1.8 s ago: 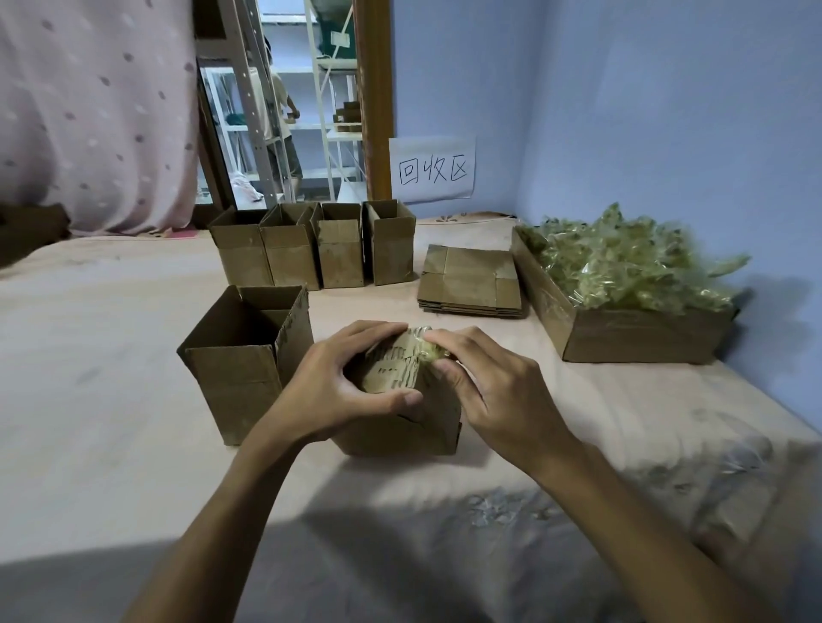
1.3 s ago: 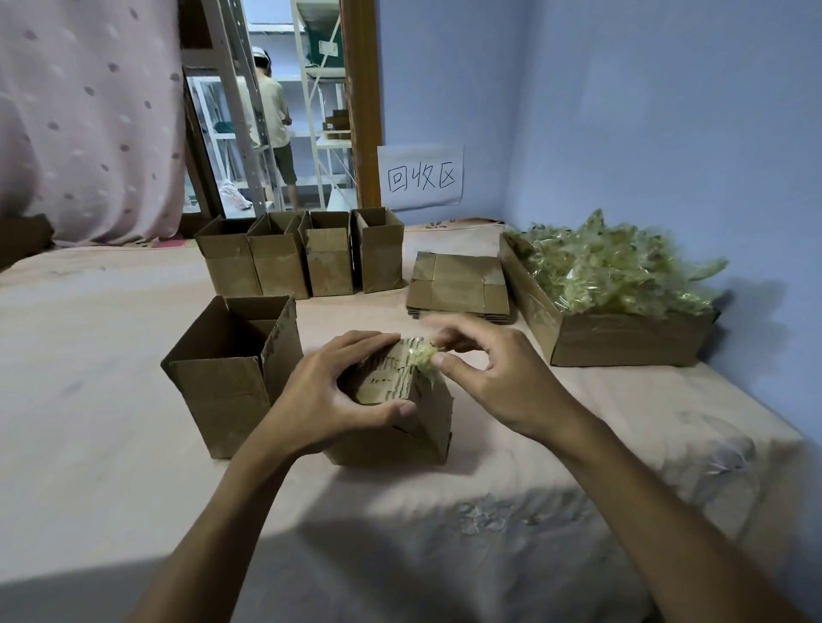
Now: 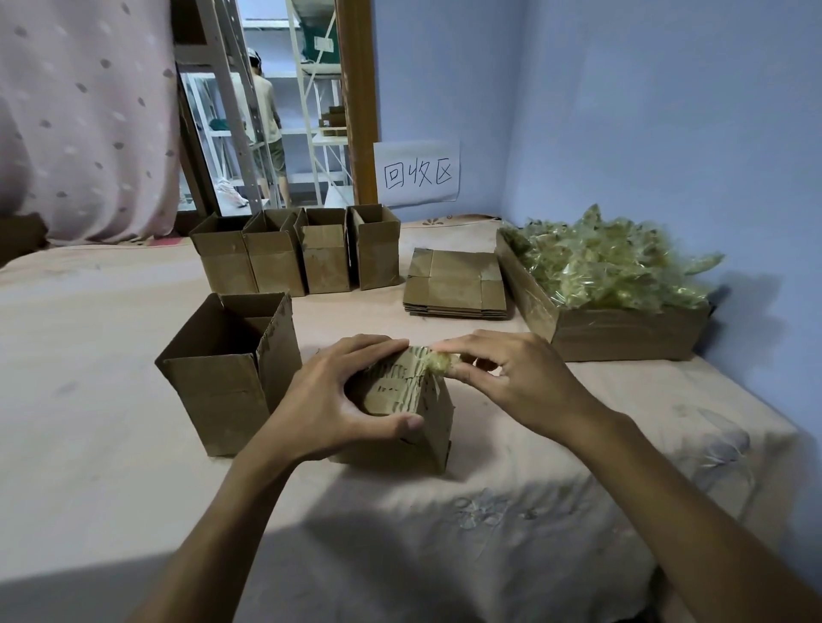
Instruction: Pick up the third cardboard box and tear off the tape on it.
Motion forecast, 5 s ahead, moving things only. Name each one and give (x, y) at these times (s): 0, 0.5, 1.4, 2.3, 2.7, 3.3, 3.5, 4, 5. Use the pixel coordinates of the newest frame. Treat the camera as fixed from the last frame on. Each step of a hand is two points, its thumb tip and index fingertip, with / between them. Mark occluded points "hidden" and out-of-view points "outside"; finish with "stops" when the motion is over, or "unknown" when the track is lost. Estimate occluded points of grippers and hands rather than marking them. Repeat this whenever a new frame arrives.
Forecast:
small cardboard box: (393, 410) (392, 409) (390, 413) (392, 414) (391, 417) (398, 414) (401, 417) (442, 364) (476, 341)
crumpled yellowish tape: (441, 362) (435, 349) (432, 346) (454, 368) (492, 354) (557, 343) (554, 350) (566, 329) (571, 253)
left hand: (415, 419)/(410, 339) (416, 425)/(404, 341) (426, 431)/(407, 341) (456, 469)/(431, 365) (453, 479)/(432, 366) (425, 429)/(414, 344) (423, 431)/(416, 342) (453, 380)/(444, 290) (495, 357)/(480, 288)
right hand: (449, 362)/(433, 342) (432, 358)/(429, 326) (438, 336)/(440, 355) (457, 357)/(452, 374) (503, 342)/(483, 356) (554, 353)/(554, 339) (564, 351)/(553, 343) (571, 337)/(571, 289) (571, 259)/(570, 245)

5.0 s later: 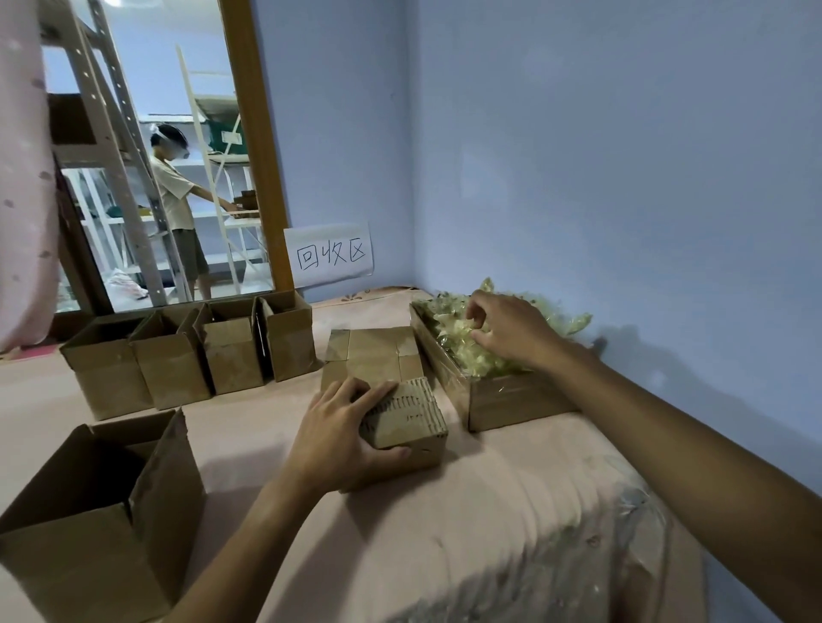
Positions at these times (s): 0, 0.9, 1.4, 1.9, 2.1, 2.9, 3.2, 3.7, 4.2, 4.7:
small cardboard box: (392, 430) (389, 431) (388, 432) (385, 436) (378, 432) (340, 467) (340, 473) (344, 485) stops
crumpled yellowish tape: (470, 329) (460, 351) (461, 335) hidden hidden hidden hidden hidden hidden hidden
left hand: (412, 446)/(391, 374) (408, 444)/(389, 375) (408, 443)/(389, 373) (403, 461)/(382, 377) (388, 475)/(364, 393) (343, 528)/(301, 443) (345, 543)/(312, 460) (324, 541)/(306, 463) (339, 547)/(266, 453) (337, 549)/(279, 454)
right hand: (471, 334)/(468, 321) (477, 342)/(470, 353) (470, 338)/(464, 326) (456, 361)/(450, 337) (419, 441)/(412, 361) (388, 513)/(376, 431) (381, 533)/(384, 454) (395, 532)/(387, 454) (399, 497)/(394, 453) (376, 437)/(398, 429)

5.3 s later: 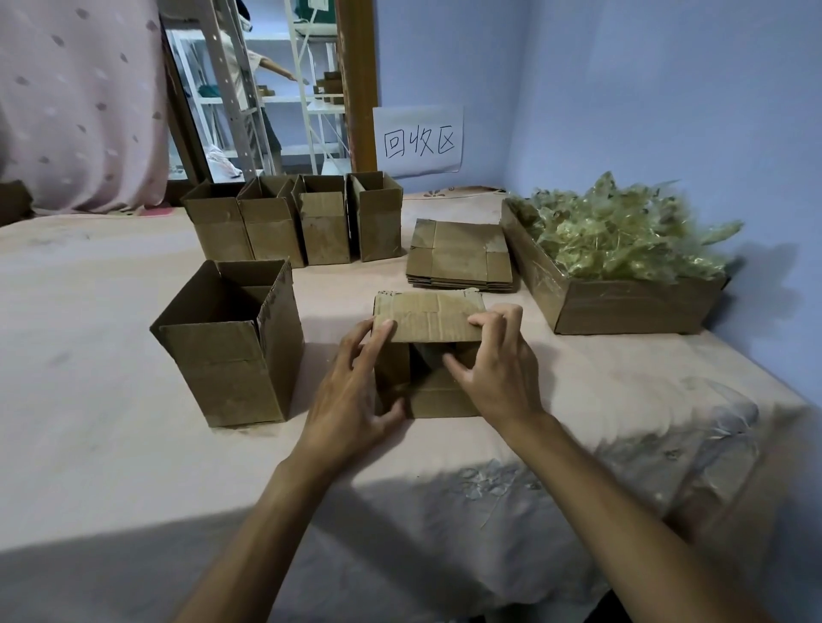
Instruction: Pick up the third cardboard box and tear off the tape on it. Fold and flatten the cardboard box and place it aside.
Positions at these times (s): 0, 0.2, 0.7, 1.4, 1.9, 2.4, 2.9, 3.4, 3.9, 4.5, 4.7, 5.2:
small cardboard box: (430, 349) (429, 349) (434, 349) (428, 350) (432, 348) (456, 356) (450, 354) (468, 349) (463, 335) (469, 335) (469, 331) (461, 336)
left hand: (416, 402)/(386, 317) (415, 400)/(386, 316) (413, 373)/(388, 320) (396, 383)/(368, 313) (384, 395)/(380, 325) (423, 412)/(407, 345) (409, 320)/(398, 289) (405, 320)/(403, 300) (403, 373)/(414, 328) (405, 375)/(412, 327) (401, 361)/(401, 312) (404, 353)/(392, 309)
right hand: (445, 360)/(476, 322) (450, 355)/(474, 322) (493, 365)/(472, 326) (492, 354)/(465, 320) (482, 365)/(480, 319) (512, 347)/(495, 324) (458, 360)/(456, 339) (437, 379)/(456, 360) (525, 353)/(511, 337) (464, 382)/(465, 352) (452, 368)/(463, 353) (530, 346)/(516, 333)

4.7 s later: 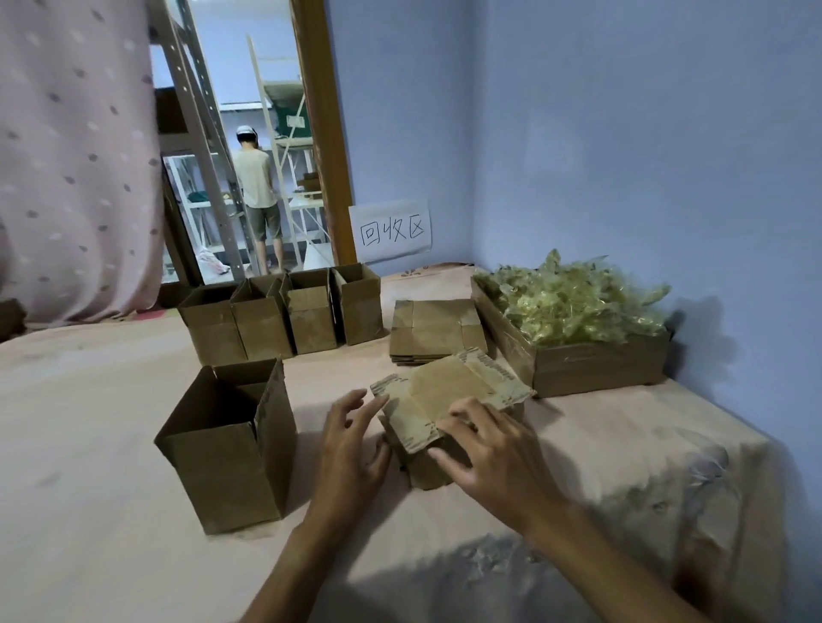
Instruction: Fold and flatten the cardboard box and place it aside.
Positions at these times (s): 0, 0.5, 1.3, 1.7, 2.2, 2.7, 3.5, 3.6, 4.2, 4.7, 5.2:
small cardboard box: (450, 407) (442, 413) (451, 411) (451, 410) (452, 413) (452, 412) (428, 443) (427, 443) (433, 442) (430, 452) (424, 462)
left hand: (391, 442)/(386, 395) (392, 435)/(378, 393) (426, 449)/(408, 389) (431, 454)/(412, 393) (442, 464)/(415, 392) (439, 434)/(412, 393) (403, 513)/(390, 465) (411, 519)/(393, 468) (415, 522)/(395, 470) (410, 511)/(391, 468) (427, 493)/(421, 464)
right hand: (437, 446)/(446, 429) (505, 416)/(491, 404) (491, 411)/(499, 399) (479, 428)/(499, 397) (496, 434)/(493, 394) (510, 436)/(487, 400) (473, 466)/(460, 452) (467, 456)/(461, 458) (442, 426)/(434, 402) (436, 427)/(443, 408) (462, 464)/(471, 446)

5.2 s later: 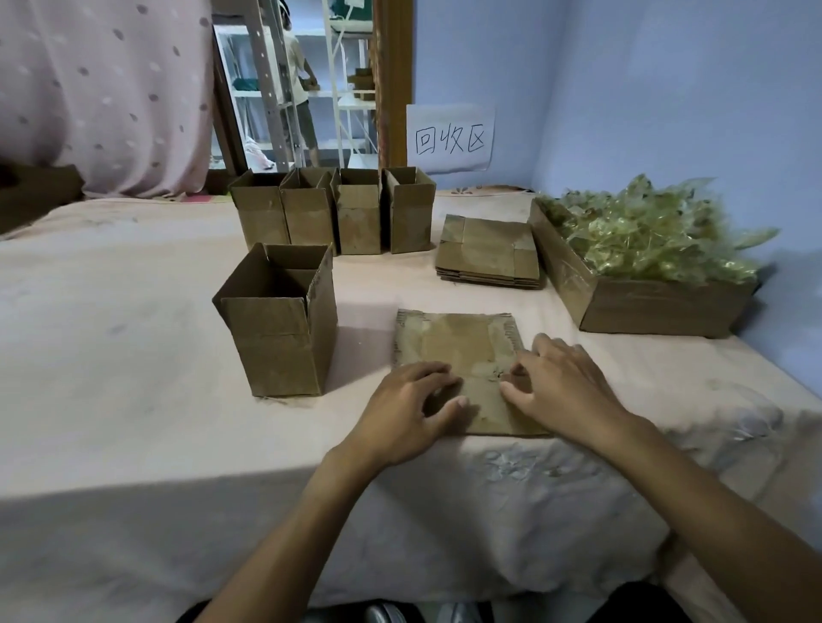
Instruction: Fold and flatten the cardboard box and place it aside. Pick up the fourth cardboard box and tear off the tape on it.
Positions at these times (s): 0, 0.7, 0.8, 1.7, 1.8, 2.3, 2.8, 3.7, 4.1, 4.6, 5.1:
small cardboard box: (462, 370) (459, 371) (460, 370) (466, 354) (472, 331) (493, 218) (486, 239) (483, 253) (485, 246) stops
left hand: (464, 397)/(459, 371) (448, 367)/(435, 337) (448, 370)/(422, 337) (423, 373)/(421, 322) (427, 352)/(426, 296) (453, 229)/(459, 220) (449, 239)/(459, 235) (471, 260)/(471, 254) (464, 262)/(465, 269) (437, 327)/(425, 280) (361, 425)/(316, 356)
right hand: (499, 378)/(510, 364) (479, 372)/(475, 342) (484, 372)/(492, 338) (496, 372)/(511, 341) (502, 354)/(518, 322) (531, 239)/(532, 216) (511, 253)/(514, 241) (497, 262)/(497, 254) (507, 259)/(510, 253) (486, 283)/(489, 265) (384, 315)/(391, 290)

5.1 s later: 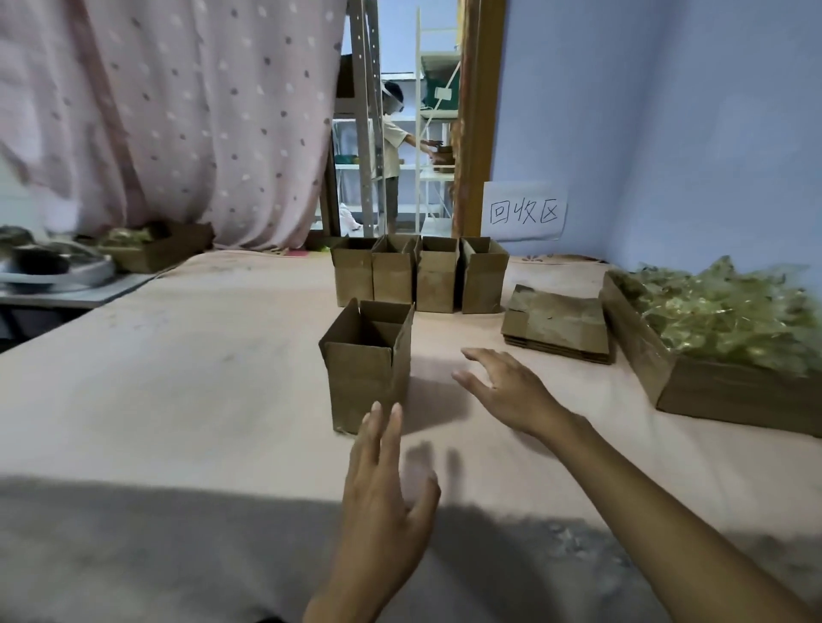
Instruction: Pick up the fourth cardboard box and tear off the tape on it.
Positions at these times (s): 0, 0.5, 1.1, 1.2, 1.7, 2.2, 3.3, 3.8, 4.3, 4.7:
small cardboard box: (369, 365) (369, 365) (361, 360) (374, 357) (495, 348) (514, 362) (520, 389) (536, 376) (514, 387) (515, 386)
clear tape strip: hidden hidden hidden hidden hidden hidden (526, 383) (526, 383) (553, 376) (574, 370)
left hand: (432, 470)/(399, 401) (412, 457)/(354, 398) (383, 450)/(335, 385) (388, 445)/(343, 380) (482, 422)/(449, 354) (490, 430)/(460, 358) (511, 426)/(506, 343) (547, 417)/(542, 333) (530, 429)/(532, 339) (538, 420)/(535, 335)
right hand: (456, 371)/(463, 348) (399, 369)/(422, 340) (388, 369)/(405, 343) (403, 372)/(421, 346) (520, 396)/(545, 351) (538, 405)/(588, 354) (578, 394)/(584, 370) (573, 372)/(577, 336) (545, 381)/(551, 334) (581, 367)/(572, 328)

